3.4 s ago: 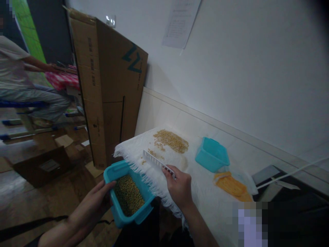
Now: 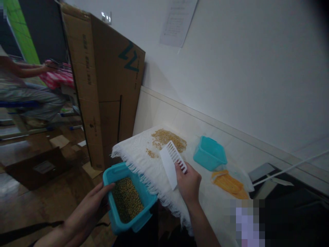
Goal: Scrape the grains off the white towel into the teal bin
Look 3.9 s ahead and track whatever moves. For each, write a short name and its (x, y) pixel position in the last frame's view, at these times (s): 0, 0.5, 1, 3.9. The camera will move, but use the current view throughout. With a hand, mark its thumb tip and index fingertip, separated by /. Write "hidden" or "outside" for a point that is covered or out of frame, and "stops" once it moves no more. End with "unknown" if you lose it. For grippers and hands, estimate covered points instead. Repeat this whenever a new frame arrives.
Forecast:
white slotted plastic scraper: (172, 163) (170, 165) (167, 165) (159, 165)
small cluster of loose grains: (152, 154) (152, 154) (149, 156) (146, 164)
right hand: (176, 163)/(174, 166) (175, 164)/(173, 167) (172, 167)/(169, 169) (164, 168)/(161, 168)

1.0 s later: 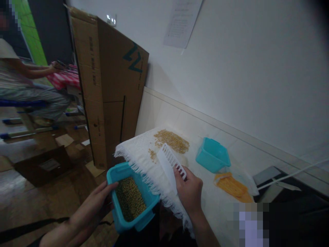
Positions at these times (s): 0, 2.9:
white slotted plastic scraper: (171, 166) (162, 166)
small cluster of loose grains: (153, 156) (149, 164)
right hand: (176, 168)/(173, 170) (167, 169)/(164, 168)

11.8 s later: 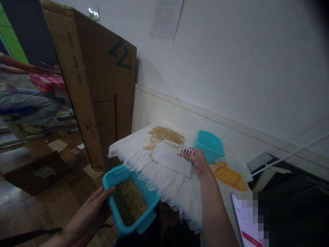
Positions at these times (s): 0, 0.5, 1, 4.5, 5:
white slotted plastic scraper: (174, 158) (172, 158) (167, 158) (166, 153) (167, 154)
small cluster of loose grains: (152, 154) (152, 156) (152, 165) hidden hidden
right hand: (179, 153)/(182, 153) (178, 154)/(180, 154) (172, 156)/(172, 155) (171, 152)/(174, 147) (171, 152)/(174, 147)

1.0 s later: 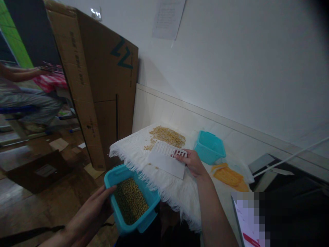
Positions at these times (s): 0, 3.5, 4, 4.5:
right hand: (173, 157)/(173, 155) (172, 152)/(175, 147) (172, 152)/(175, 147) (169, 154)/(173, 148)

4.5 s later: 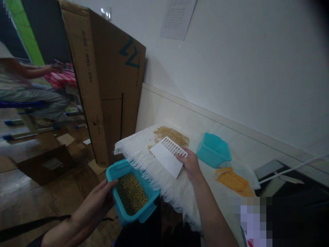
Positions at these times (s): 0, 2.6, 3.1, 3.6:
teal bin containing grains: (132, 193) (127, 186) stops
left hand: (121, 180)/(123, 177) (118, 175)/(116, 172) unknown

